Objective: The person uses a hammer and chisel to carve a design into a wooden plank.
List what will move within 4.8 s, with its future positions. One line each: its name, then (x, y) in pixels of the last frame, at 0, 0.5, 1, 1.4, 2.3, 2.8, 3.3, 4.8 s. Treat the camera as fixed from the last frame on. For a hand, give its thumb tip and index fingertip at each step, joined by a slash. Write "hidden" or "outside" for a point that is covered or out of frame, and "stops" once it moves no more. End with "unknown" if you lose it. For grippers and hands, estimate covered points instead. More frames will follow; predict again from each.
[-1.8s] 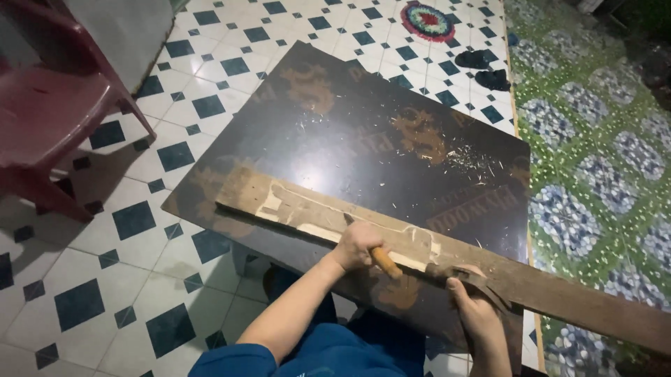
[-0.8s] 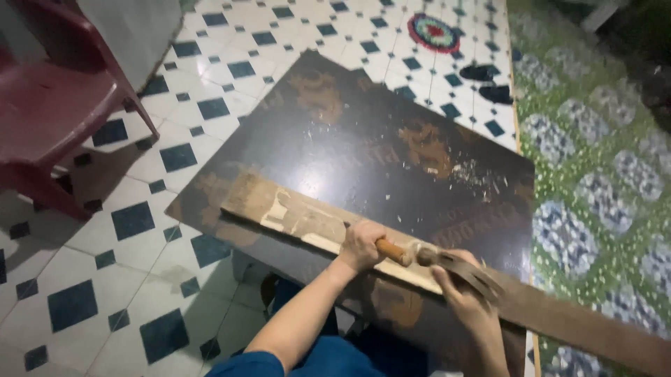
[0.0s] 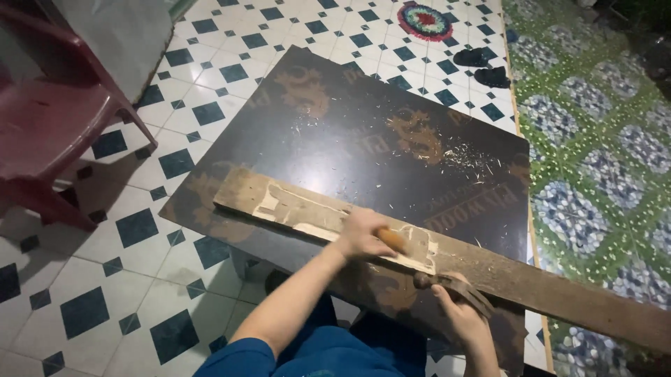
wooden-handled chisel: (379, 230) (383, 231) (380, 235) (376, 233) (341, 213) (372, 225) (383, 217) (380, 191)
claw hammer: (454, 287) (473, 283) (461, 262) (443, 263) (446, 270) (437, 253) (447, 261) (478, 188)
left hand: (396, 249)/(385, 231) (407, 250)/(386, 235) (402, 256)/(378, 239) (395, 255)/(374, 234) (340, 214)/(349, 217) (374, 221)/(371, 230) (394, 227)/(387, 224) (399, 180)/(384, 196)
right hand: (438, 287)/(440, 280) (457, 287)/(458, 274) (446, 267)/(437, 245) (432, 264)/(437, 256) (424, 274)/(427, 257) (413, 258)/(423, 239) (430, 265)/(432, 260) (460, 182)/(458, 194)

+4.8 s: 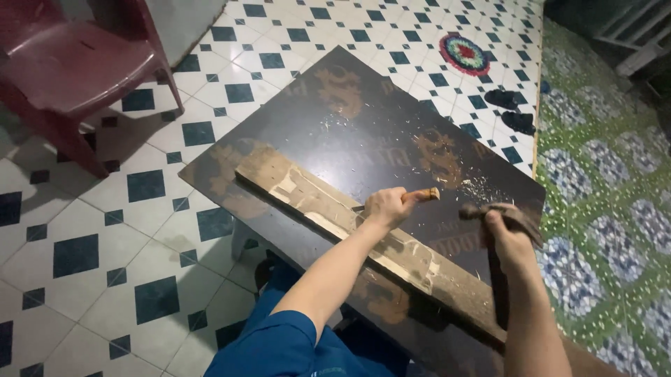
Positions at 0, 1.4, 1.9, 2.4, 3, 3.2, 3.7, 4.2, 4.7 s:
wooden-handled chisel: (399, 200) (403, 214) (386, 212) (378, 207) (409, 216) (412, 234) (388, 247) (387, 232) (340, 157)
claw hammer: (500, 219) (492, 210) (498, 225) (496, 246) (535, 294) (524, 304) (489, 304) (465, 283) (436, 281)
left hand: (422, 194)/(402, 206) (407, 195)/(402, 211) (391, 199)/(383, 210) (399, 213)/(378, 209) (420, 222)/(417, 219) (428, 248)/(415, 236) (404, 265)/(386, 250) (396, 231)/(387, 235) (331, 152)/(347, 169)
right hand: (484, 208)/(478, 220) (486, 201)/(483, 206) (493, 222)/(487, 215) (498, 247)/(482, 236) (553, 299)/(528, 275) (540, 317)/(516, 288) (489, 309)/(480, 288) (438, 277)/(435, 259) (410, 273)/(420, 265)

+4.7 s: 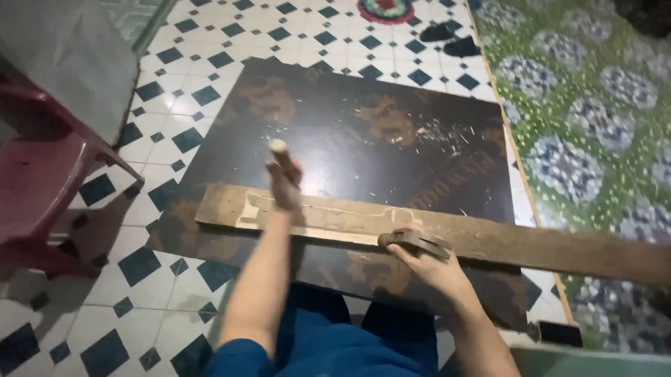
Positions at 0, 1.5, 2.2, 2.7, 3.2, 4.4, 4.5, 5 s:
wooden-handled chisel: (286, 168) (351, 211) (382, 252) (360, 220) (354, 213) (332, 221) (307, 207) (360, 211)
claw hammer: (415, 242) (420, 217) (457, 254) (440, 245) (451, 234) (446, 261) (448, 264) (451, 253)
left hand: (275, 167)/(298, 175) (375, 224)/(356, 215) (396, 275)/(381, 252) (384, 235)/(363, 222) (379, 222)/(357, 214) (334, 226)/(339, 217) (308, 210)/(316, 201) (381, 216)/(366, 212)
right hand: (388, 245)/(397, 233) (406, 222)/(413, 213) (444, 262)/(446, 267) (424, 255)/(423, 240) (434, 242)/(433, 232) (431, 270)/(430, 264) (435, 270)/(438, 274) (438, 264)/(434, 254)

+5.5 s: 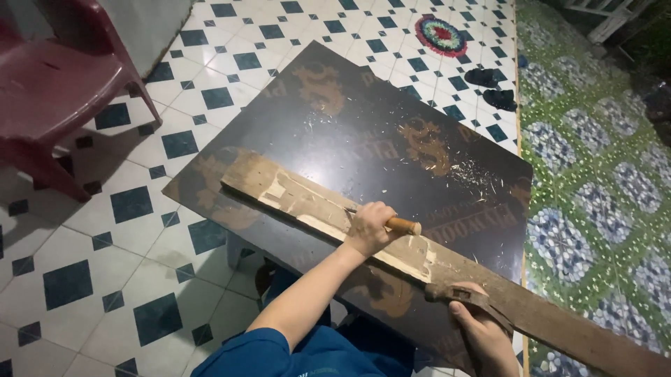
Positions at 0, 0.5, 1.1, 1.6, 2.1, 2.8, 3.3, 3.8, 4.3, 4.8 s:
wooden-handled chisel: (387, 221) (385, 218) (376, 215) (378, 223) (380, 218) (375, 219) (352, 163) (368, 172) stops
claw hammer: (468, 298) (461, 260) (457, 224) (464, 241) (451, 239) (467, 239) (471, 269) (459, 268) (455, 237) (450, 187)
left hand: (412, 229)/(389, 223) (397, 214)/(388, 215) (391, 220)/(381, 221) (395, 217)/(386, 219) (395, 216)/(387, 218) (393, 215)/(382, 217) (366, 161)/(371, 159) (376, 178)/(382, 173) (380, 181)/(379, 175) (381, 183)/(380, 176)
right hand: (455, 305)/(449, 294) (442, 265)/(440, 250) (441, 234)/(443, 220) (447, 240)/(451, 228) (432, 239)/(441, 230) (447, 225)/(445, 241) (464, 269)/(457, 262) (447, 272)/(437, 265) (432, 233)/(426, 227) (423, 187)/(422, 182)

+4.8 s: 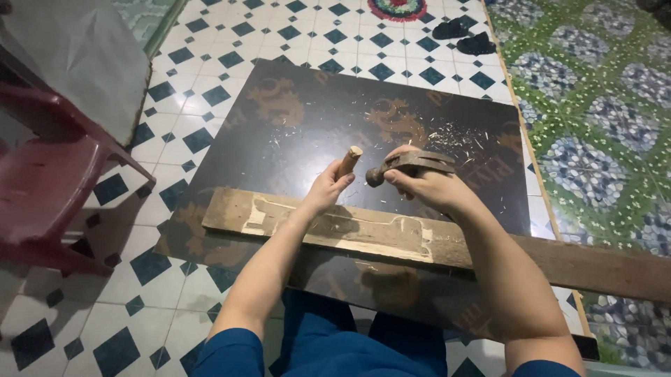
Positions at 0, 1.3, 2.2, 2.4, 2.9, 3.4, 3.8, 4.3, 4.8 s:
wooden-handled chisel: (342, 173) (324, 158) (356, 232) (355, 234) (352, 233) (345, 265) (349, 241) (351, 223) (325, 196)
claw hammer: (410, 163) (419, 153) (453, 228) (457, 239) (416, 233) (434, 276) (438, 272) (416, 228) (444, 236)
left hand: (357, 177)/(354, 170) (332, 152)/(336, 157) (375, 221)/(364, 233) (369, 220)/(363, 231) (365, 219)/(361, 228) (368, 259)/(358, 263) (369, 232)/(353, 240) (367, 212)/(356, 222) (335, 176)/(331, 178)
right hand: (381, 173)/(384, 167) (388, 151)/(410, 171) (431, 235)/(435, 217) (434, 248)/(440, 225) (402, 245)/(406, 232) (412, 287)/(418, 279) (420, 281)/(419, 270) (395, 237)/(403, 219) (411, 238)/(427, 228)

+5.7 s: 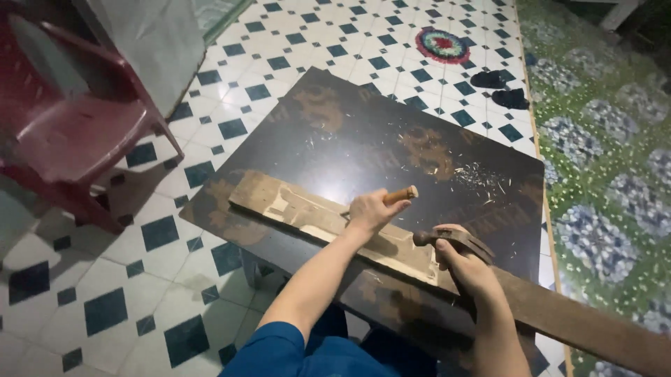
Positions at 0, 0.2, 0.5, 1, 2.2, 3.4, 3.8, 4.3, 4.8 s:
wooden-handled chisel: (382, 201) (381, 195) (380, 195) (382, 197) (378, 203) (371, 212) (375, 220) (369, 220) (369, 221)
claw hammer: (453, 241) (454, 237) (447, 224) (450, 165) (468, 225) (454, 207) (449, 246) (460, 260) (460, 255)
left hand: (410, 201)/(384, 207) (408, 196)/(382, 203) (406, 193)/(382, 202) (385, 178)/(385, 202) (395, 194)/(378, 209) (382, 205)/(376, 214) (382, 210)/(381, 220) (372, 210)/(369, 224) (370, 209)/(367, 223)
right hand: (435, 241)/(433, 230) (440, 235)/(433, 229) (435, 222)/(429, 216) (436, 147)/(440, 175) (460, 217)/(456, 237) (441, 202)/(442, 200) (423, 239)/(438, 252) (446, 258)/(444, 258) (447, 252)/(445, 248)

